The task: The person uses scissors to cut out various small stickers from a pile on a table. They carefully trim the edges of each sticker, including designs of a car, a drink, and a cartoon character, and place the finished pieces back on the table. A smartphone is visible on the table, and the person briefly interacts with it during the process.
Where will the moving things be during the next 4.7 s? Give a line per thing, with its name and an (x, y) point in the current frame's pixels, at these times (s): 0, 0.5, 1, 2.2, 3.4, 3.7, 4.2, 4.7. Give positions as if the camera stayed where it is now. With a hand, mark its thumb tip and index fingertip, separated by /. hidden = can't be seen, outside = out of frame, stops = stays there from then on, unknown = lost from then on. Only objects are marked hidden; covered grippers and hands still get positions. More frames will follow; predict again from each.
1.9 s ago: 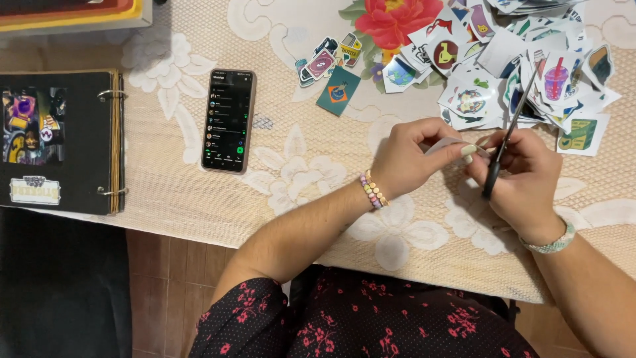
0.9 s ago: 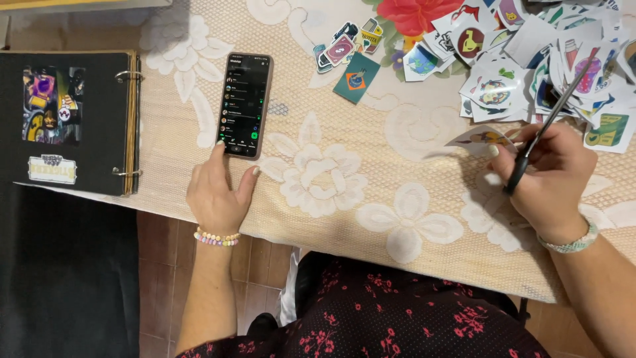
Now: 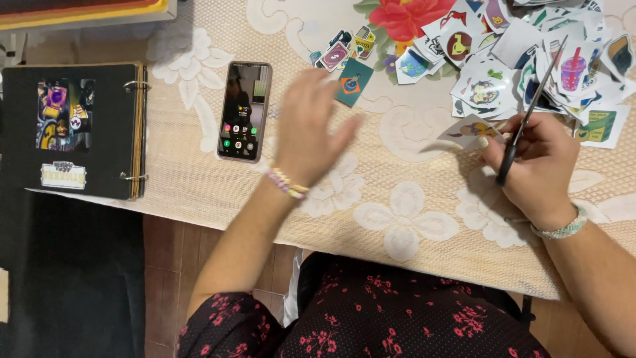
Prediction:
black-handled scissors: (523, 122) (550, 105) (549, 110) (564, 116) (564, 113) (560, 138) (549, 166) (547, 175)
blonde cartoon character sticker: (470, 131) (491, 114) (485, 115) (505, 119) (506, 116) (512, 116) (514, 125) (512, 132)
smartphone: (244, 111) (244, 111) (244, 111) (244, 111) (244, 109) (242, 106) (248, 99) (249, 97)
left hand: (362, 116)/(338, 90) (509, 121)/(510, 110) (489, 116)/(493, 112) (490, 127)/(494, 121) (264, 144)/(194, 117) (258, 146)/(189, 123) (255, 135)/(219, 134) (257, 136)/(223, 138)
right hand: (486, 138)/(506, 130) (501, 121)/(526, 119) (501, 127)/(530, 119) (516, 127)/(542, 117) (517, 121)/(543, 114) (528, 119)/(543, 115) (531, 130)/(531, 141) (531, 135)/(529, 159)

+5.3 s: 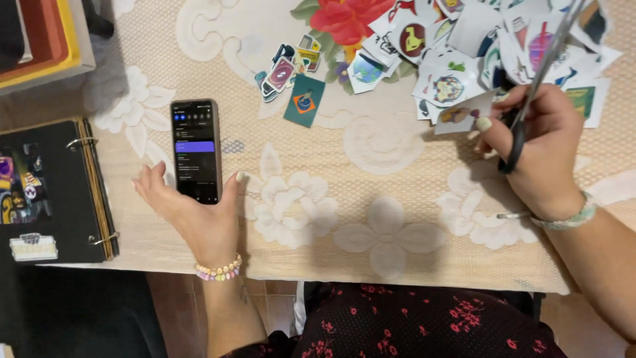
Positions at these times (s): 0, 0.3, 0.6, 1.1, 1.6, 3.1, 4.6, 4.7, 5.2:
black-handled scissors: (525, 107) (516, 99) (496, 99) (541, 93) (517, 108) (505, 136) stops
blonde cartoon character sticker: (462, 115) (454, 113) (455, 108) (451, 97) (462, 88) (474, 121) (469, 120) stops
left hand: (239, 176)/(161, 164) (456, 118)/(446, 86) (457, 93)/(456, 95) (460, 109)/(450, 95) (472, 101)/(468, 95) (501, 117)/(485, 125) (494, 120)/(482, 117) (495, 122)/(483, 118) (492, 126)/(483, 121)
right hand: (480, 116)/(502, 106) (470, 117)/(491, 103) (453, 129)/(471, 109) (482, 112)/(511, 93) (467, 139)/(484, 119) (453, 157)/(466, 144) (457, 154)/(469, 150) (458, 154)/(470, 150) (461, 158)/(475, 155)

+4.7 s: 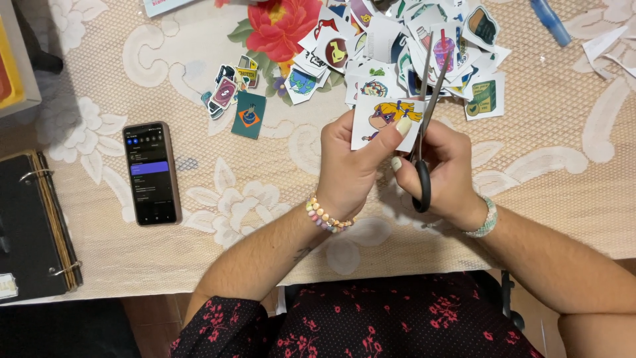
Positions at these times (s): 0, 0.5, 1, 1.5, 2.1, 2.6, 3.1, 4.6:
black-handled scissors: (421, 131) (424, 131) (415, 140) (409, 151) (401, 158) (407, 160) (411, 159) (413, 145)
blonde cartoon character sticker: (387, 121) (386, 121) (376, 115) (372, 111) (374, 115) (377, 120) (375, 124) (380, 137)
left hand: (406, 123)/(399, 120) (406, 127)/(401, 123) (393, 128)/(389, 123) (384, 131)/(378, 130) (373, 139)/(356, 139) (377, 141)/(362, 141) (387, 141)/(358, 149) (397, 141)/(394, 141)
right hand: (385, 154)/(397, 149) (391, 157)/(404, 154) (392, 171)/(403, 166) (385, 182)/(397, 175) (390, 191)/(402, 191) (391, 190)/(404, 188) (396, 188)/(407, 186) (389, 174)/(401, 172)

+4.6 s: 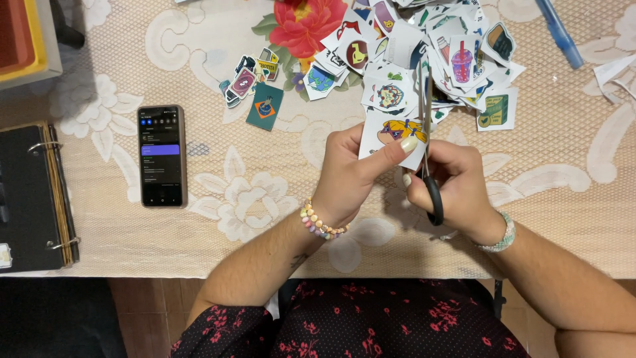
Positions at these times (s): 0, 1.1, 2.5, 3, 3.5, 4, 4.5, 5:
blonde cartoon character sticker: (396, 137) (389, 111) (403, 114) (406, 112) (412, 116) (411, 117) (408, 123) (411, 127)
left hand: (412, 142)/(409, 143) (405, 109)/(397, 123) (415, 122)/(411, 120) (422, 115)/(418, 118) (428, 120)/(418, 125) (423, 125)/(418, 126) (417, 132)/(415, 125) (422, 139)/(419, 134)

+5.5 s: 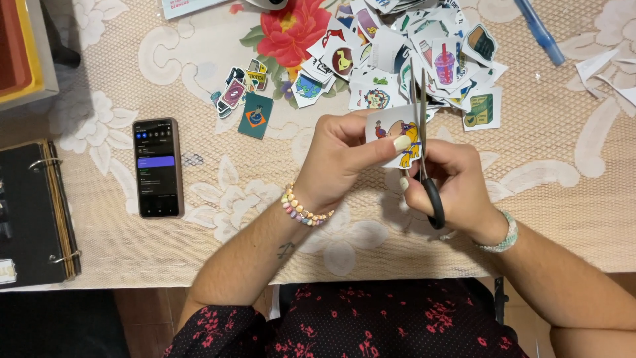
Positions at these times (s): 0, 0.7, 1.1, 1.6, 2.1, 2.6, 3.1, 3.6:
blonde cartoon character sticker: (395, 135) (390, 135) (405, 125) (405, 134) (398, 128) (393, 126) stops
left hand: (405, 145)/(403, 140) (399, 145)/(396, 136) (417, 140)/(413, 141) (415, 142)/(410, 140) (402, 139)/(397, 131) (390, 138)/(384, 135) (395, 141)/(386, 146) (393, 140)/(387, 138)

